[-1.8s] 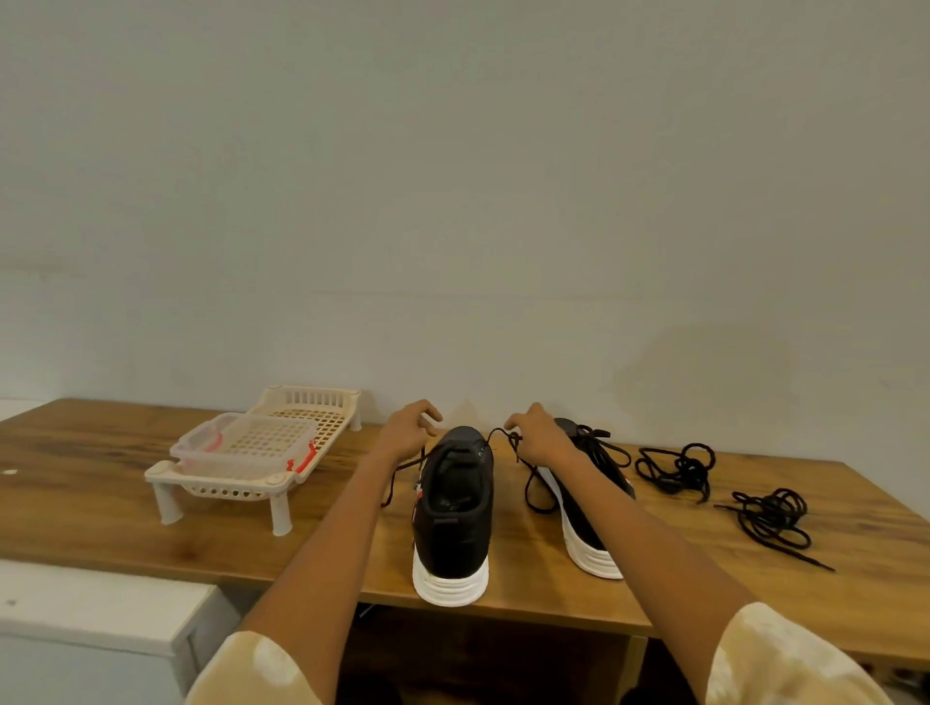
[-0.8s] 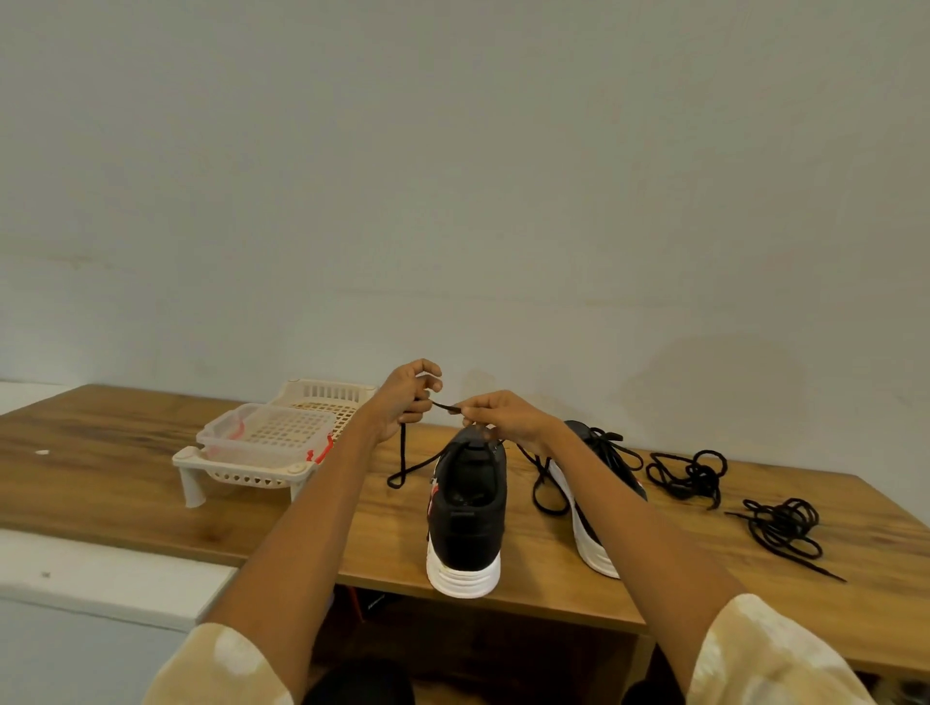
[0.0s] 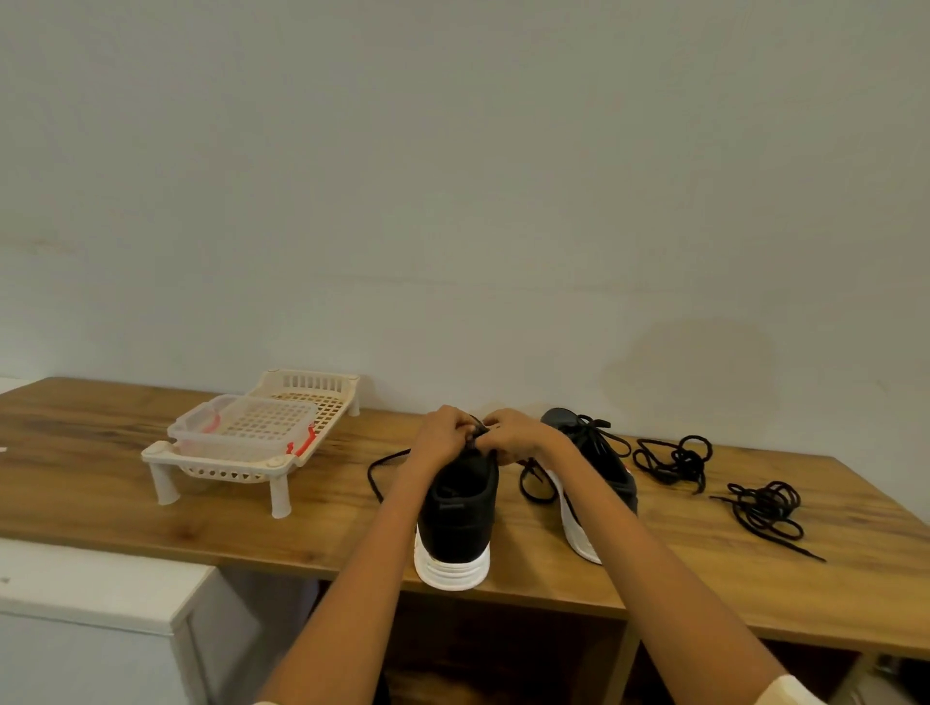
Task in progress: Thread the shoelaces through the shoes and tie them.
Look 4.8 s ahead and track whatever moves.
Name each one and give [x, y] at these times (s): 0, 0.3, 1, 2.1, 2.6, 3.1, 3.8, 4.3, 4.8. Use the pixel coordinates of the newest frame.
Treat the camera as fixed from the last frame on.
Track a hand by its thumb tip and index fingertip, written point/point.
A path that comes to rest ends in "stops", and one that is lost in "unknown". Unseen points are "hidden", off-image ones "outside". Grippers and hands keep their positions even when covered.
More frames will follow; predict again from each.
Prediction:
black sneaker with white sole: [456, 506] [490, 509] [484, 513] [476, 505] [476, 510] [477, 506] [432, 501] [442, 503] [444, 501]
black shoelace: [474, 430] [472, 440] [480, 432] [474, 392] [511, 383] [495, 442] [442, 428] [436, 433] [440, 425]
left hand: [468, 426]/[477, 431] [479, 435]/[478, 436] [484, 433]/[475, 423] [479, 363]/[479, 361] [468, 413]/[469, 415] [464, 446]/[453, 455] [413, 438]/[415, 433] [421, 433]/[422, 427] [430, 404]/[434, 406]
right hand: [479, 451]/[476, 447] [508, 447]/[502, 444] [495, 415]/[490, 442] [478, 419]/[473, 413] [534, 347]/[524, 349] [504, 434]/[507, 445] [452, 422]/[446, 420] [445, 430]/[440, 428] [443, 405]/[439, 409]

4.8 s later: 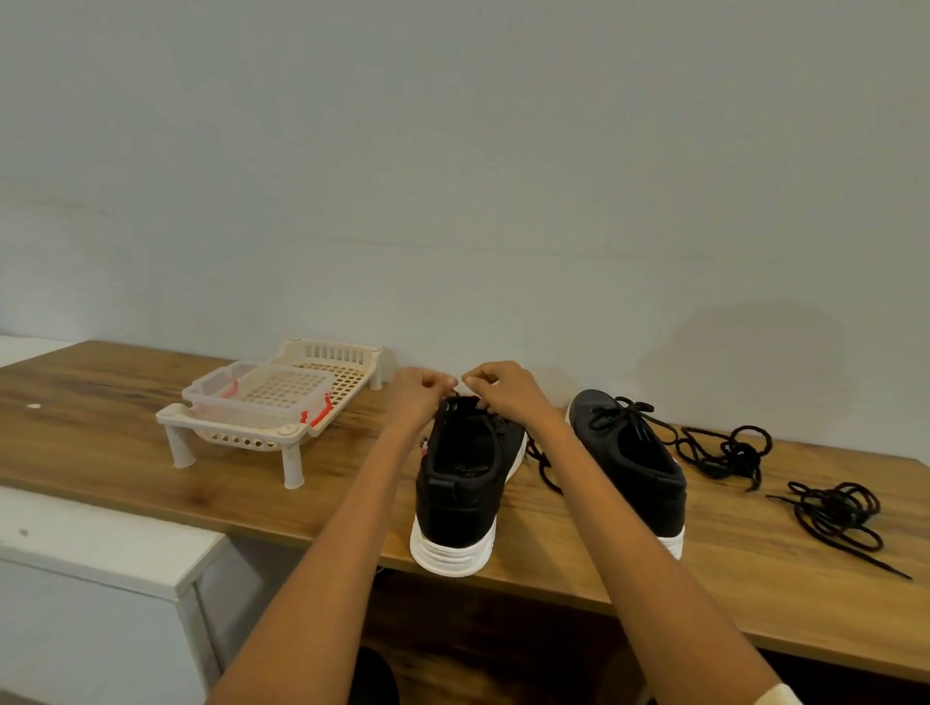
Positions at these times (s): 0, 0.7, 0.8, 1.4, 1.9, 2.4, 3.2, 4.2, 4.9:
black sneaker with white sole: [464, 481] [466, 482] [466, 482] [466, 482] [466, 482] [493, 481] [499, 481] [491, 480] [490, 481]
black shoelace: [462, 400] [472, 326] [471, 382] [466, 389] [460, 395] [483, 400] [509, 408] [502, 369] [525, 397]
left hand: [452, 377]/[457, 379] [453, 365]/[456, 369] [443, 346]/[445, 341] [420, 377]/[417, 346] [471, 369]/[473, 374] [485, 389]/[490, 389] [506, 404]/[507, 409] [498, 345]/[503, 360] [481, 414]/[466, 415]
right hand: [466, 378]/[462, 383] [500, 254]/[491, 261] [479, 318]/[477, 327] [470, 363]/[463, 372] [480, 399]/[502, 403] [526, 413]/[536, 428] [532, 403]/[526, 425] [529, 366]/[527, 365] [522, 397]/[527, 396]

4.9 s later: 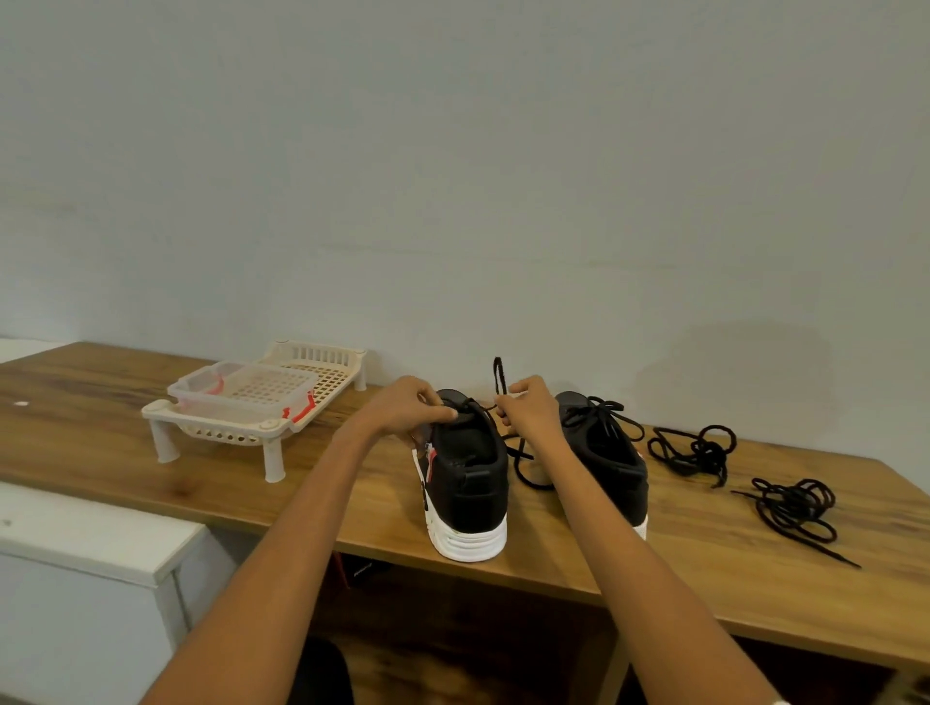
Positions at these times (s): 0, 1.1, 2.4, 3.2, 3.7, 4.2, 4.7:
black shoelace: [500, 395] [435, 406] [462, 409] [504, 401] [500, 368] [511, 319] [497, 409]
left hand: [456, 411]/[442, 412] [421, 406]/[427, 410] [368, 407]/[370, 402] [420, 366]/[435, 362] [464, 388]/[474, 372] [491, 340]/[505, 392] [475, 327]/[491, 325]
right hand: [497, 396]/[503, 395] [437, 401]/[436, 391] [493, 419]/[496, 428] [516, 366]/[506, 363] [516, 309]/[509, 310] [538, 246]/[533, 233] [511, 390]/[494, 396]

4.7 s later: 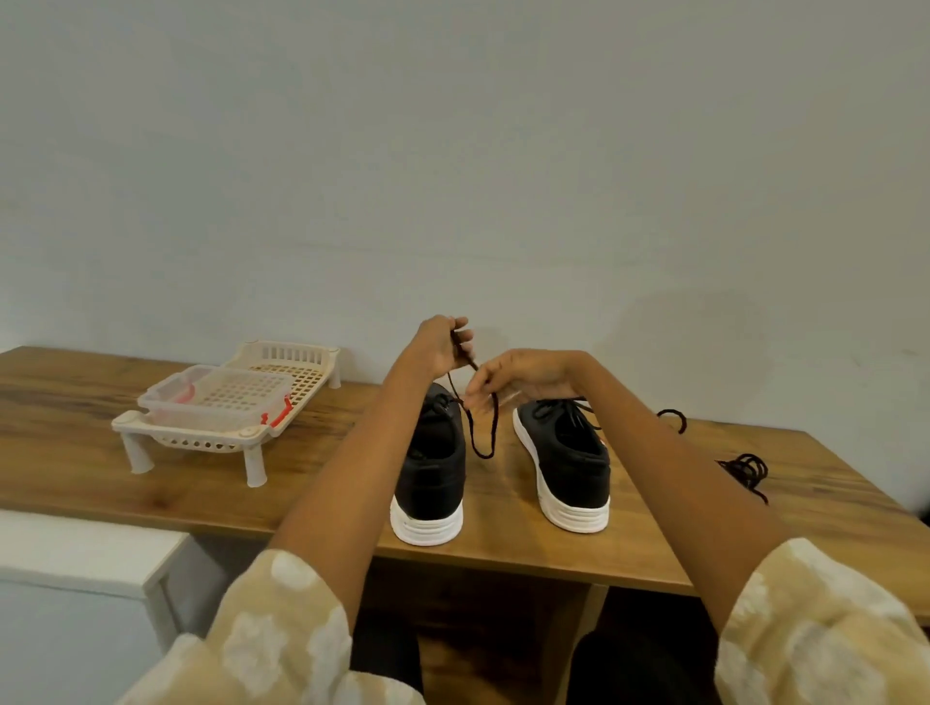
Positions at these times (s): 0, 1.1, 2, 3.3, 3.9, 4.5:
black shoelace: [472, 406] [520, 453] [490, 435] [421, 403] [422, 401] [423, 334]
left hand: [448, 327]/[464, 325] [497, 307]/[501, 329] [434, 375]/[421, 389] [414, 394]/[405, 408] [411, 402]/[410, 410] [428, 380]/[430, 384]
right hand: [485, 388]/[469, 394] [501, 308]/[492, 336] [455, 343]/[453, 349] [428, 399]/[423, 399] [428, 397]/[426, 392] [443, 240]/[435, 243]

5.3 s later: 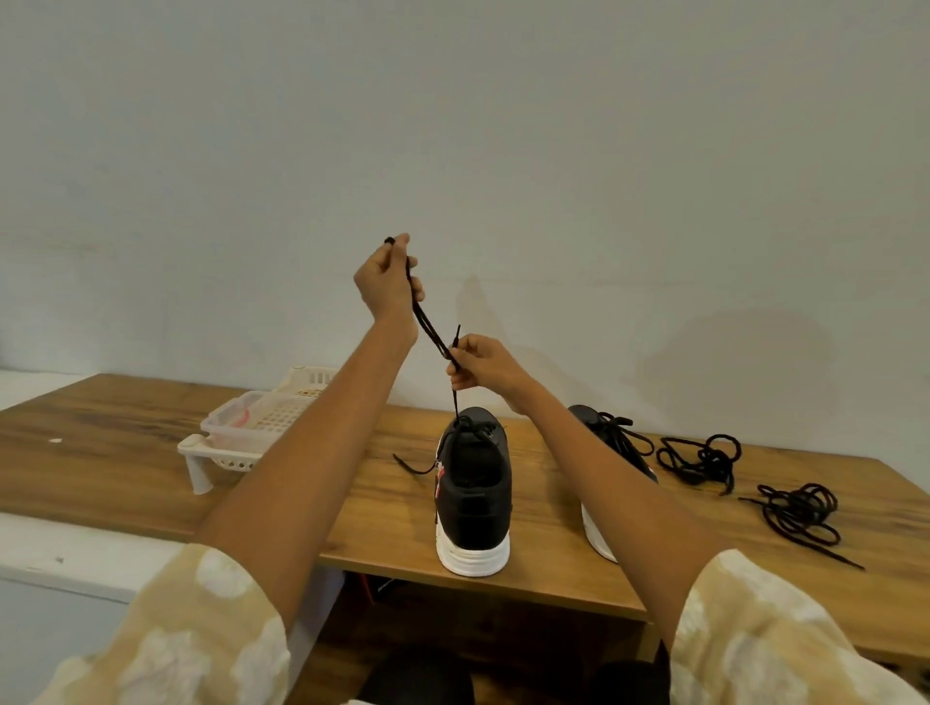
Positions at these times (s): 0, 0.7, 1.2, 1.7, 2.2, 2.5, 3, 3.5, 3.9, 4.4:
black sneaker with white sole: [474, 490] [474, 490] [474, 490] [473, 496] [489, 498] [523, 491] [521, 493] [516, 492] [501, 496] [503, 496]
black shoelace: [439, 340] [439, 418] [452, 420] [463, 430] [424, 455] [427, 461] [425, 461] [423, 462] [484, 434] [506, 390]
left hand: [407, 242]/[413, 244] [410, 363]/[407, 360] [469, 384]/[474, 397] [474, 410]/[480, 411] [490, 431]/[493, 433] [510, 431]/[507, 436] [504, 431]/[508, 444] [502, 429]/[508, 434] [486, 429]/[501, 428] [508, 403]/[507, 414]
right hand: [451, 349]/[448, 358] [445, 375]/[451, 388] [499, 397]/[478, 401] [473, 413]/[480, 430] [509, 417]/[518, 413] [524, 415]/[531, 406] [526, 415]/[536, 408] [520, 424]/[516, 416] [515, 429]/[517, 420] [545, 352]/[549, 344]

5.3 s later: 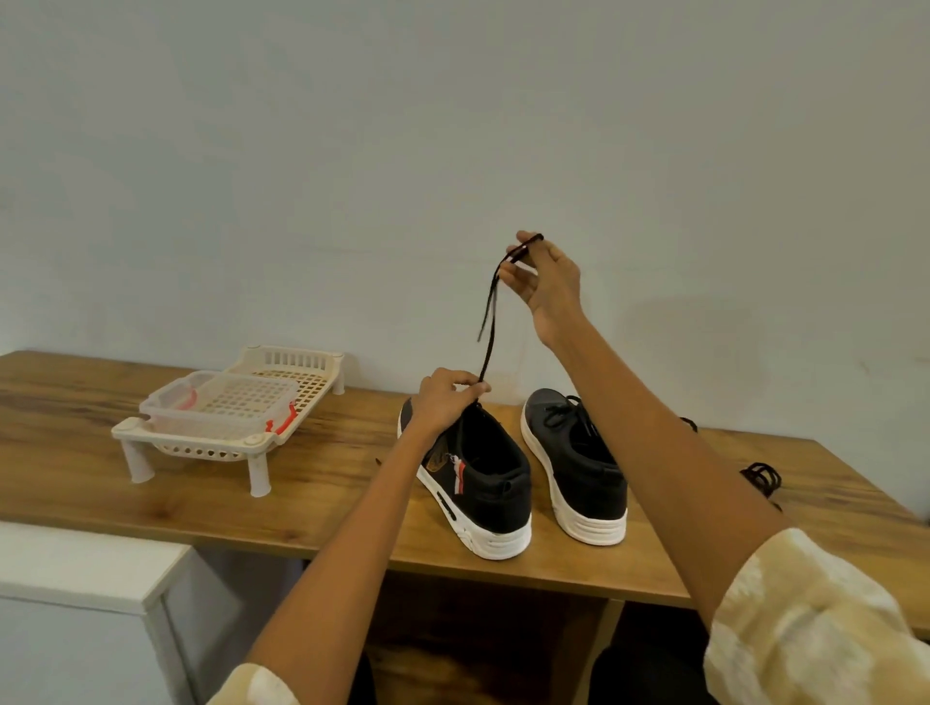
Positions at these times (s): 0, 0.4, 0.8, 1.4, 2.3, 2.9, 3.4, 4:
black sneaker with white sole: [471, 477] [472, 477] [454, 487] [438, 498] stops
black shoelace: [491, 320] [463, 388] [462, 403] [460, 397] [504, 404] [470, 422] [477, 428] [468, 436]
left hand: [490, 382]/[487, 387] [457, 352]/[464, 353] [449, 393]/[437, 413] [443, 343]/[462, 375] [510, 405]/[505, 409] [442, 408]/[423, 426] [438, 431]/[421, 435] [410, 424]/[409, 421]
right hand: [528, 240]/[515, 241] [495, 401]/[479, 398] [500, 411]/[489, 406] [465, 362]/[461, 378] [501, 319]/[486, 331] [434, 374]/[431, 399] [440, 389]/[439, 407] [429, 406]/[435, 419]

